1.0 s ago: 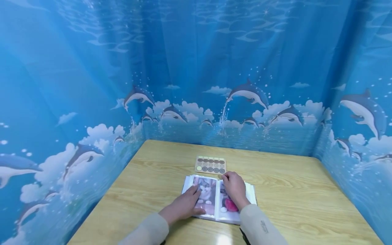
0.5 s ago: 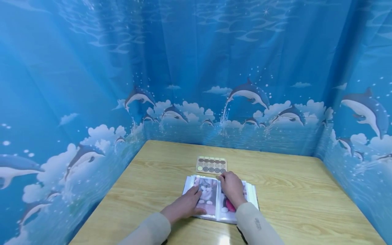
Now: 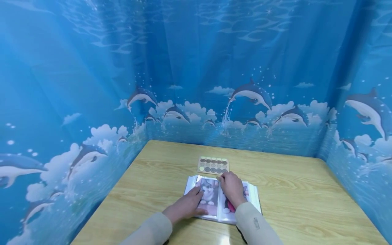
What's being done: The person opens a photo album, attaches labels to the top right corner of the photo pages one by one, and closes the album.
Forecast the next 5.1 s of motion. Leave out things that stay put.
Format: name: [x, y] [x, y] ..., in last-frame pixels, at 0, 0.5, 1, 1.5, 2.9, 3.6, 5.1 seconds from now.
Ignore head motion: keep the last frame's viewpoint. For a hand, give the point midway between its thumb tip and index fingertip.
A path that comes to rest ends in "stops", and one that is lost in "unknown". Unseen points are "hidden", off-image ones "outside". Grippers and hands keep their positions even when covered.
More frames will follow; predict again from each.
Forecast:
right hand: [219, 179] [216, 181] [215, 183] [214, 185] [211, 186] stops

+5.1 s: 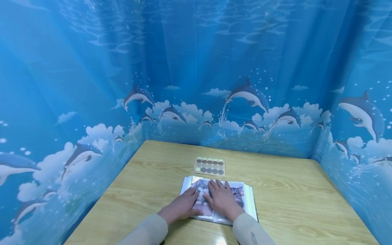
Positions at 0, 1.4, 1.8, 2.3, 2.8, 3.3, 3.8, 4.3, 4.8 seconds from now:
left hand: [200, 203] [200, 203] [199, 202] [194, 198] [193, 184] [194, 175] [195, 170] stops
right hand: [205, 189] [209, 188] [209, 188] [214, 184] [221, 177] [227, 170] [226, 171] [226, 172] [224, 175]

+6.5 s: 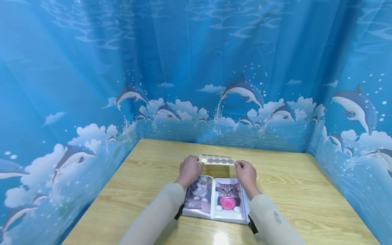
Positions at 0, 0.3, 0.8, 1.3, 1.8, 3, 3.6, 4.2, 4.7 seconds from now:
left hand: [201, 162] [202, 161] [207, 163] [213, 168] [212, 168] [215, 172] stops
right hand: [236, 163] [238, 164] [240, 167] [241, 170] [240, 175] [219, 172] stops

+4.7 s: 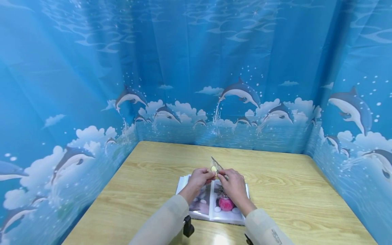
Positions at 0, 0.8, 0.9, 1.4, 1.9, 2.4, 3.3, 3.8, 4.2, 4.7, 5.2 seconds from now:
round brown label: hidden hidden hidden [218, 172] [221, 172] [227, 172] [237, 170] [239, 173] [239, 174] stops
left hand: [215, 174] [215, 173] [215, 173] [215, 174] [215, 173] [216, 172] [210, 165] [205, 165] [201, 165] [207, 166] [215, 175]
right hand: [218, 174] [217, 174] [217, 174] [219, 174] [222, 174] [227, 172] [240, 171] [242, 175] stops

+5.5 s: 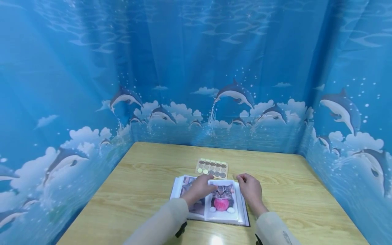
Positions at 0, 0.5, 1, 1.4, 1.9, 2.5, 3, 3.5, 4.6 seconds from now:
left hand: [215, 183] [220, 193] [223, 200] [224, 202] [224, 204] unknown
right hand: [238, 178] [237, 179] [237, 180] [237, 181] [235, 181] [233, 181] [230, 184] [228, 186] [225, 189]

